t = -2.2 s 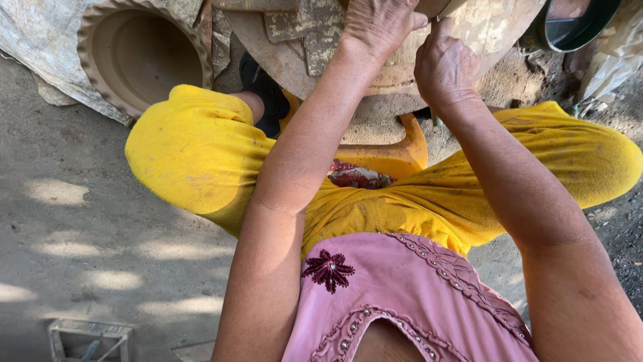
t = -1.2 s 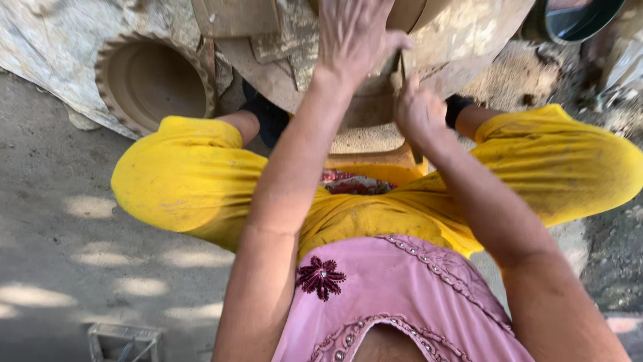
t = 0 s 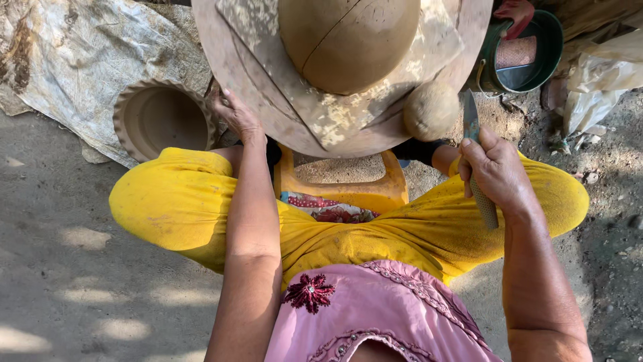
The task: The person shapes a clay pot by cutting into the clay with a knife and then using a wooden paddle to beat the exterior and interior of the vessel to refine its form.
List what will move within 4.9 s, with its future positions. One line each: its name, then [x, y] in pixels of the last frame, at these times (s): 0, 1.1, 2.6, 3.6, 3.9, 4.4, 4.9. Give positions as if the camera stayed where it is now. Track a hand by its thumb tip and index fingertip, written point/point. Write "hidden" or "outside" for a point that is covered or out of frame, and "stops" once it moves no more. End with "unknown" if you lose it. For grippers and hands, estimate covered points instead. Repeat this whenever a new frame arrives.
green-handled knife: [479, 161] [450, 123] outside outside outside outside outside
dome-shaped clay pot: [349, 36] outside outside stops
round wooden turntable: [342, 62] [357, 34] [262, 27] stops
worn square board: [342, 58] [350, 20] [253, 4] stops
round stone ball: [432, 111] [259, 85] [147, 62] stops
left hand: [224, 90]/[211, 92] [249, 111]/[278, 91] [402, 38]/outside [412, 50]/outside [408, 53]/outside stops
right hand: [465, 139]/[465, 155] [431, 100]/[435, 115] outside outside outside outside outside

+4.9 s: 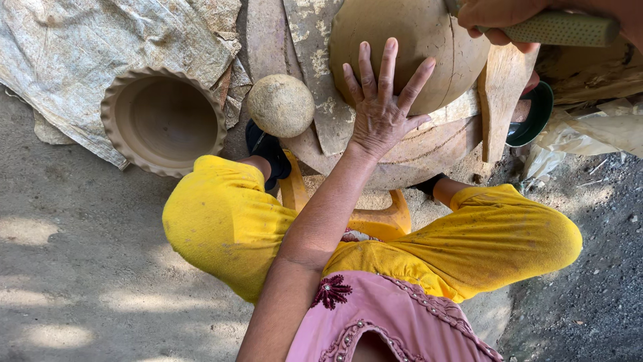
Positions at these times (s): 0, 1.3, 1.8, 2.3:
green-handled knife: [522, 25] [502, 97] [499, 119] [485, 144]
right hand: [484, 26]/[499, 35] [463, 68]/[473, 88] [463, 85]/[469, 92] [457, 99]/[470, 98]

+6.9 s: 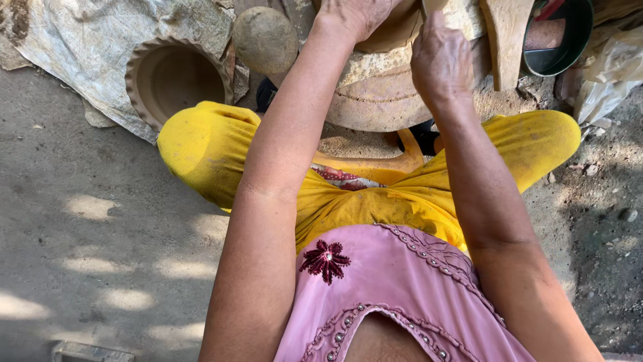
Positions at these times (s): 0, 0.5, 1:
green-handled knife: hidden [436, 146] [414, 182]
right hand: [429, 26]/[432, 30] [437, 130]/[424, 138] [408, 204]/[400, 186]

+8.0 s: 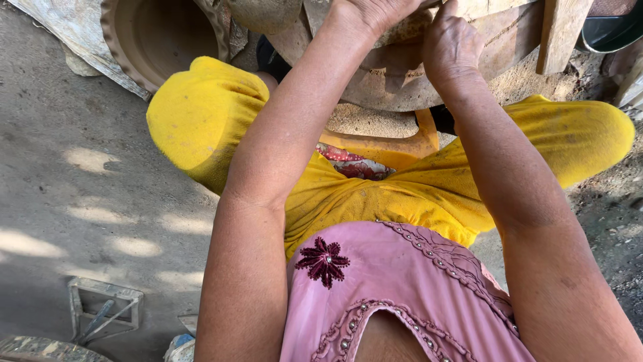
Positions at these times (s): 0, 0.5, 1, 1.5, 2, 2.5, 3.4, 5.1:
green-handled knife: hidden [427, 86] [534, 83] outside outside outside outside outside
right hand: [437, 28]/[456, 9] [430, 81]/[435, 88] [528, 43]/outside outside outside outside outside outside

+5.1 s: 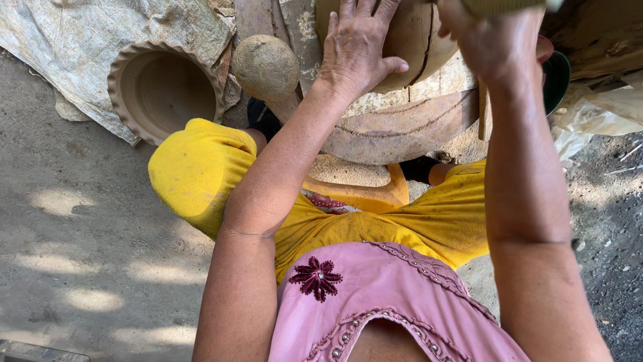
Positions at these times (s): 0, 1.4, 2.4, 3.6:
green-handled knife: [492, 5] [422, 133] stops
dome-shaped clay pot: [392, 35] [396, 26] [329, 57] [581, 125]
left hand: [406, 70]/outside outside outside [490, 239]/[457, 204]
right hand: outside [407, 104]/[378, 99] [392, 79]/[349, 59] [500, 115]/[597, 99]

